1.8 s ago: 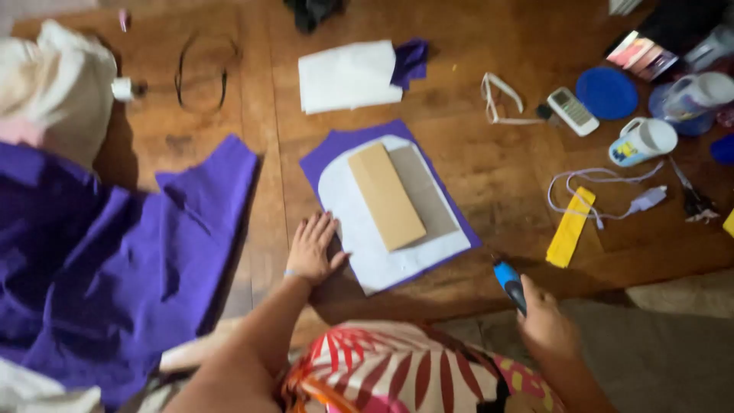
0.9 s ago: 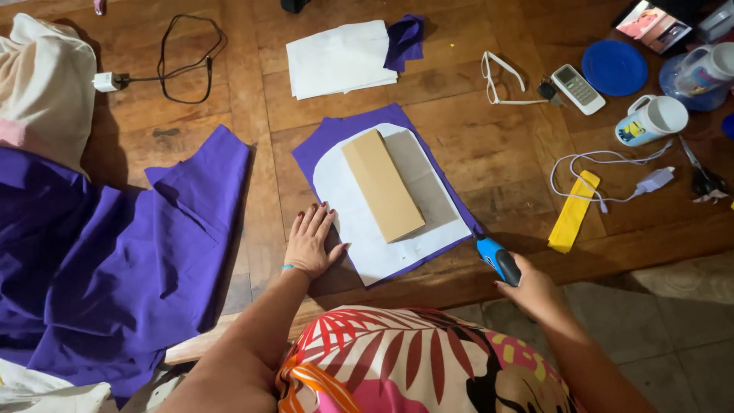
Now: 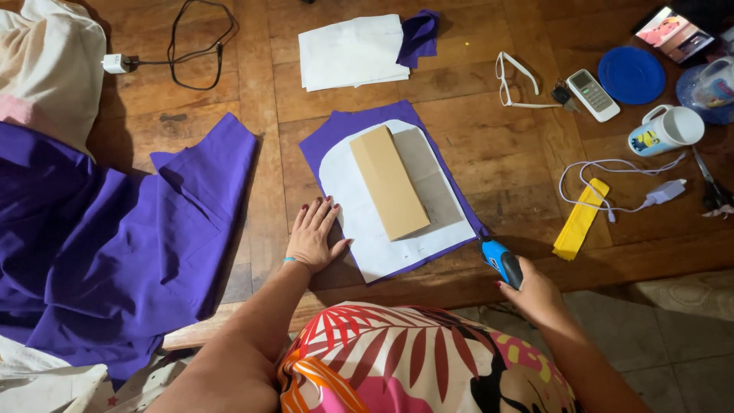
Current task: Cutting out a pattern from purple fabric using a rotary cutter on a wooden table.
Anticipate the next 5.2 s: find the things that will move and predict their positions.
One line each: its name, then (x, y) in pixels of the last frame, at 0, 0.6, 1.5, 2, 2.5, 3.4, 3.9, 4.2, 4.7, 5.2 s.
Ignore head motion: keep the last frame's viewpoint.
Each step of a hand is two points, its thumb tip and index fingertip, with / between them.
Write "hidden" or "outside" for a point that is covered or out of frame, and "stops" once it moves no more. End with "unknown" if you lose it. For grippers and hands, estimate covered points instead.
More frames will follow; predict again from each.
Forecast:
blue electric fabric cutter: (503, 263) (502, 262) (502, 260) (495, 250) (488, 235) (472, 209) (465, 201) (465, 199) (459, 188) (453, 172)
right hand: (500, 284)/(515, 258) (499, 282)/(513, 257) (497, 281)/(512, 255) (490, 271)/(507, 247) (485, 255)/(500, 233) (469, 226)/(483, 206) (464, 220)/(479, 200) (463, 217)/(477, 197) (456, 205)/(471, 185) (449, 188)/(465, 170)

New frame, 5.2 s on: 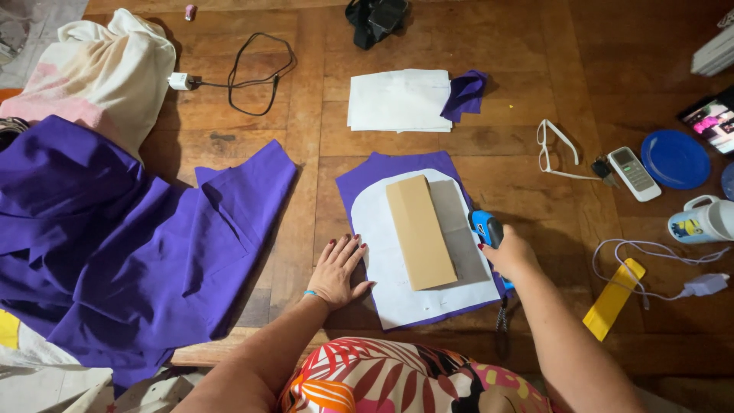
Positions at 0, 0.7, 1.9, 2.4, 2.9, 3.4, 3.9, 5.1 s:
blue electric fabric cutter: (489, 232) (482, 214) (507, 236) (561, 263) (559, 269) (560, 272) (561, 275) (545, 288)
white paper pattern with purple fabric backing: (422, 248) (422, 248) (422, 248) (422, 248) (422, 248) (422, 248) (424, 250) (422, 275)
long purple fabric offcut: hidden hidden hidden hidden (480, 223) (479, 185) stops
left hand: (372, 285)/(365, 245) (373, 284)/(365, 245) (371, 285)/(365, 245) (372, 284)/(365, 244) (372, 283)/(364, 244) (371, 285)/(364, 246) (400, 321)/(414, 304) (421, 339)/(417, 340)
right hand: (484, 249)/(501, 232) (478, 231)/(493, 212) (500, 248)/(515, 231) (553, 281)/(575, 257) (498, 281)/(505, 281) (523, 213)/(543, 200) (557, 307)/(579, 287) (545, 316)/(549, 309)

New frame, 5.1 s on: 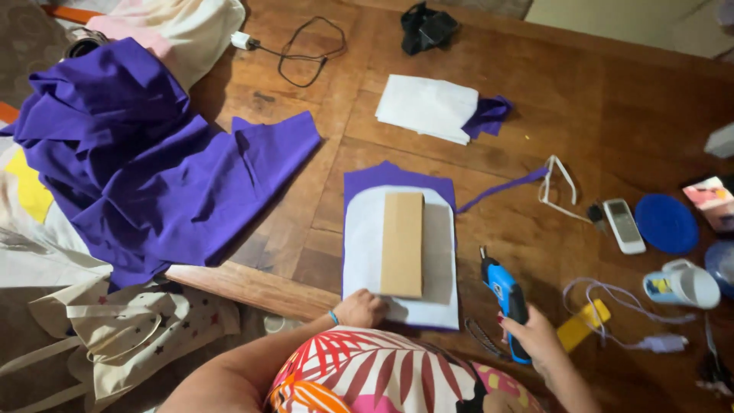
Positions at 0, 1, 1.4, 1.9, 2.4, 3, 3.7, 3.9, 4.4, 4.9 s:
blue electric fabric cutter: (507, 295) (468, 234) (468, 230) (467, 224) (467, 213) (460, 198) (450, 187) (442, 183) (423, 179) (410, 176)
left hand: (385, 313)/(381, 314) (342, 268)/(344, 232) (343, 268)/(345, 233) (344, 269)/(346, 234) (345, 268)/(346, 233) (345, 268)/(346, 234) (345, 266)/(346, 232) (346, 269)/(346, 233) (318, 279)/(304, 251) (314, 280)/(298, 253)
right hand: (499, 319)/(505, 314) (462, 249)/(476, 240) (463, 247)/(475, 235) (463, 240)/(474, 228) (465, 233)/(476, 216) (461, 220)/(466, 196) (462, 204)/(455, 182) (455, 196)/(445, 182) (437, 192)/(427, 179) (427, 186)/(411, 173)

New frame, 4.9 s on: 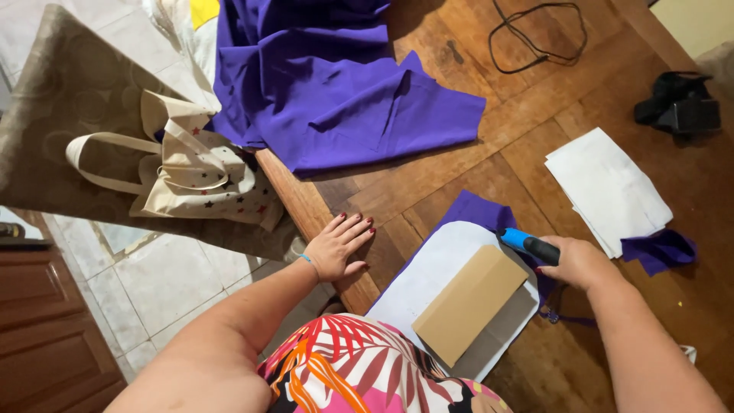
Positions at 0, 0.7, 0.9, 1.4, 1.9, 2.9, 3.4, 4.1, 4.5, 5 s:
blue electric fabric cutter: (531, 245) (515, 231) (512, 230) (496, 222) (489, 218) (467, 218) (550, 254) outside outside outside
long purple fabric offcut: (547, 310) (547, 310) (547, 310) (547, 310) (547, 310) (547, 310) (547, 310) (569, 277) (595, 322) (673, 334)
left hand: (367, 265)/(372, 231) (366, 264)/(371, 231) (365, 264)/(371, 230) (364, 262)/(369, 228) (363, 261)/(368, 228) (362, 261)/(368, 227) (366, 255)/(373, 225) (498, 206)/(497, 205) (562, 345)/(586, 307) (716, 333)/(679, 336)
right hand: (542, 271)/(535, 243) (538, 255)/(515, 233) (541, 253)/(515, 226) (523, 236)/(499, 216) (528, 229)/(492, 210) (495, 221)/(474, 210) (569, 293)/(562, 243) outside outside outside

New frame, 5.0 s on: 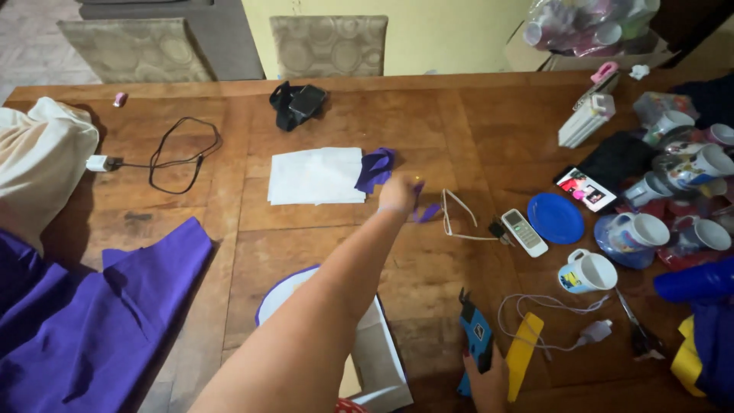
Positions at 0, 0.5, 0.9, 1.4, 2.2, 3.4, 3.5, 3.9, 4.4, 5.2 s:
blue electric fabric cutter: (476, 335) (475, 343) (477, 337) (477, 337) (477, 337) (477, 337) (477, 337) (477, 337) (473, 338) outside
tan cardboard box: (349, 376) (349, 376) (349, 376) (313, 366) (405, 277) (415, 267) stops
white paper pattern with purple fabric backing: (346, 340) (346, 340) (335, 354) (328, 363) (329, 356) (317, 354) (313, 360) (314, 372) (322, 367) (324, 363)
long purple fabric offcut: (420, 204) (410, 192) stops
left hand: (420, 185)/(415, 206) (378, 239)/(373, 211) outside/(303, 385) outside/(309, 401) (292, 353)/(288, 353) (249, 372)/(233, 366) (248, 390)/(233, 386) outside outside (253, 408)/(238, 371)
right hand: (467, 353)/(493, 343) (464, 369)/(494, 344) (388, 384)/(393, 347) (305, 375)/(317, 318) (398, 303)/(403, 278) (407, 344)/(410, 327) (409, 376)/(411, 358) outside/(425, 408) (458, 351)/(492, 350) outside

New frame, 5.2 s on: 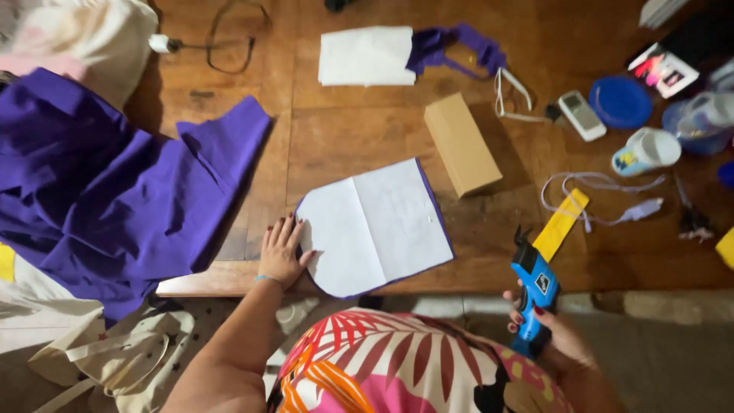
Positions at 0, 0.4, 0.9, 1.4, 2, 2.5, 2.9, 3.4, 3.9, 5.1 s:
blue electric fabric cutter: (534, 287) (496, 303) (474, 298) (475, 296) (473, 295) (472, 292) (471, 291) (471, 290) (464, 282) (455, 258)
left hand: (314, 252)/(301, 221) (311, 247)/(302, 214) (310, 245)/(302, 214) (310, 247)/(302, 215) (323, 268)/(316, 225) stops
right hand: (535, 310)/(522, 282) (495, 325)/(508, 310) (462, 321)/(484, 312) (465, 319)/(487, 312) (465, 313)/(485, 305) (463, 312)/(486, 303) (460, 311)/(484, 301) (460, 311)/(481, 305) (452, 300)/(473, 297) (451, 274)/(470, 274)

